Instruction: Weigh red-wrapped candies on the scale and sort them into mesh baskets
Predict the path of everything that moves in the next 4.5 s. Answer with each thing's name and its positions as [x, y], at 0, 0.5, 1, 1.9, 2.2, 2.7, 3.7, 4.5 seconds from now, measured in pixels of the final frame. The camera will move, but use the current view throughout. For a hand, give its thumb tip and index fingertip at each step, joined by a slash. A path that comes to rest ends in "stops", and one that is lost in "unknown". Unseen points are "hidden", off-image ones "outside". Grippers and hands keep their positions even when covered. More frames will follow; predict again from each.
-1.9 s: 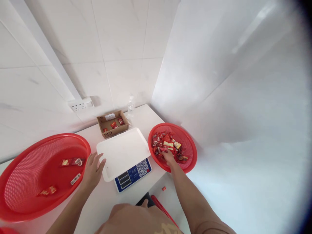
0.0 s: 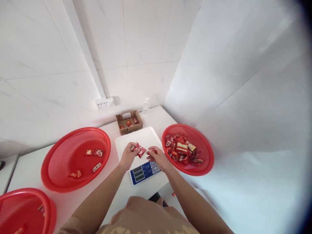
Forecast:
red candy packet with white label: hidden hidden hidden hidden hidden hidden [150, 160] [148, 149]
left hand: [142, 148]/[136, 147] [136, 148]/[136, 145] [135, 150]/[135, 146] [137, 153]/[137, 150] [137, 154]/[137, 151] [147, 154]/[146, 151] [134, 160]/[135, 154] [135, 165]/[134, 161]
right hand: [149, 150]/[150, 150] [180, 155]/[181, 148] [178, 154]/[175, 152] [182, 156]/[182, 147] [183, 152]/[181, 147] [172, 143]/[173, 143] [147, 155]/[147, 148] [149, 151]/[151, 140]

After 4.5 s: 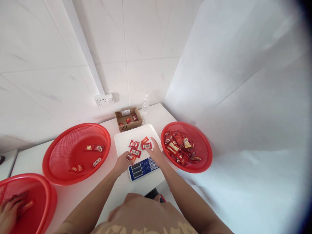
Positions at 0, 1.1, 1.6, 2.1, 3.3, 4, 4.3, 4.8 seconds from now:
red candy packet with white label: [136, 153] [136, 150] [137, 157] [138, 158] [131, 161] [131, 158] [130, 163] [137, 153]
small orange-red candy: hidden hidden hidden hidden hidden hidden [177, 147] [147, 151]
left hand: [133, 161]/[132, 157] [135, 152]/[135, 154] [137, 154]/[138, 157] [138, 155]/[139, 157] [131, 160]/[131, 160] [133, 157]/[132, 158] [132, 160]/[133, 161] [136, 160]/[132, 151]

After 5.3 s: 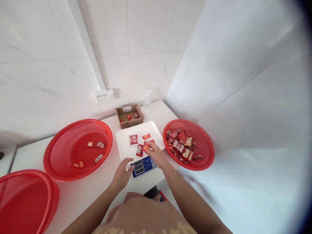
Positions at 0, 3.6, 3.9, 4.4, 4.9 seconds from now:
red candy packet with white label: [150, 143] [150, 143] [150, 143] [149, 140] [141, 141]
small orange-red candy: [146, 148] [140, 138] [140, 138] [140, 138] [136, 134]
left hand: [133, 166]/[134, 160] [72, 163]/[59, 158] [109, 163]/[107, 153] [103, 171]/[103, 160] [138, 146]/[139, 135]
right hand: [146, 150]/[145, 142] [171, 157]/[173, 151] [153, 148]/[151, 142] [147, 140]/[147, 133] [141, 146]/[139, 139]

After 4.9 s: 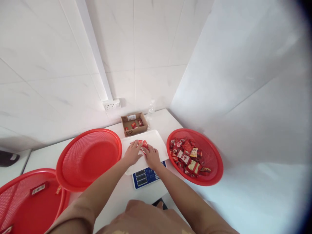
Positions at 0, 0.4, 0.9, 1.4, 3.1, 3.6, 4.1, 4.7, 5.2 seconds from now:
red and white candy packet: [138, 148] [138, 150] [139, 152] [132, 158] [106, 151] stops
red and white candy packet: hidden hidden hidden hidden hidden hidden hidden [194, 149] [157, 152]
left hand: [141, 155]/[142, 144] [141, 150]/[143, 144] [141, 144]/[141, 143] [134, 152]/[135, 150] unknown
right hand: [145, 155]/[143, 148] [153, 152]/[148, 147] [144, 149]/[143, 145] [141, 149]/[141, 141] [190, 158]/[196, 152] [176, 160]/[177, 151] [176, 149]/[174, 142] [192, 147]/[197, 146] [155, 152]/[158, 150]

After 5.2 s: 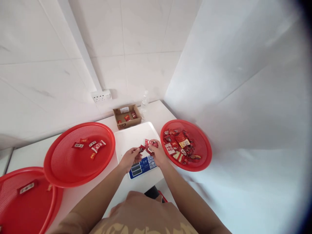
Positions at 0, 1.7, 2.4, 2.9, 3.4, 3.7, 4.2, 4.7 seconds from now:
dark red candy packet: [142, 148] [130, 141] stops
red and white candy packet: [151, 144] [140, 144] stops
red candy packet with round logo: [150, 150] [132, 157] [142, 152] [142, 152] [139, 155] [139, 158] [127, 159] [130, 153]
red candy packet with round logo: hidden hidden hidden hidden [193, 142] [168, 149] [150, 150] [149, 155]
dark red candy packet: hidden hidden hidden hidden [190, 144] [167, 143] [149, 142] [149, 146]
left hand: [141, 147]/[141, 150] [135, 155]/[136, 154] [145, 146]/[145, 147] [145, 146]/[145, 147] [141, 151]/[142, 151] [140, 154]/[141, 155] [130, 161]/[130, 157] [136, 158]/[135, 153]
right hand: [149, 144]/[152, 142] [172, 151]/[172, 146] [181, 143]/[186, 139] [189, 140]/[189, 139] [191, 139]/[194, 135] [166, 144]/[169, 139] [147, 144]/[149, 140] [147, 147]/[150, 144]

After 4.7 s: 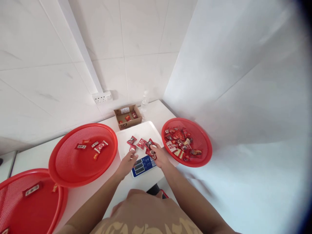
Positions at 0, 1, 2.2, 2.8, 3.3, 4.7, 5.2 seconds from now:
red candy packet with round logo: [151, 153] [140, 154] [139, 148] stops
dark red candy packet: [151, 144] [155, 156] [140, 165] [145, 161] [140, 165] [145, 166] hidden
small orange-red candy: hidden hidden hidden [186, 148] [183, 143] [140, 134] [140, 134]
left hand: [139, 156]/[137, 152] [139, 152]/[136, 148] [141, 158]/[142, 159] [148, 155]/[147, 155] [143, 157]/[144, 157] [145, 165]/[145, 160] [135, 170]/[136, 167]
right hand: [149, 145]/[151, 143] [155, 155]/[157, 154] [186, 152]/[184, 149] [185, 149]/[187, 145] [183, 136]/[184, 135] [142, 169]/[142, 161] unknown

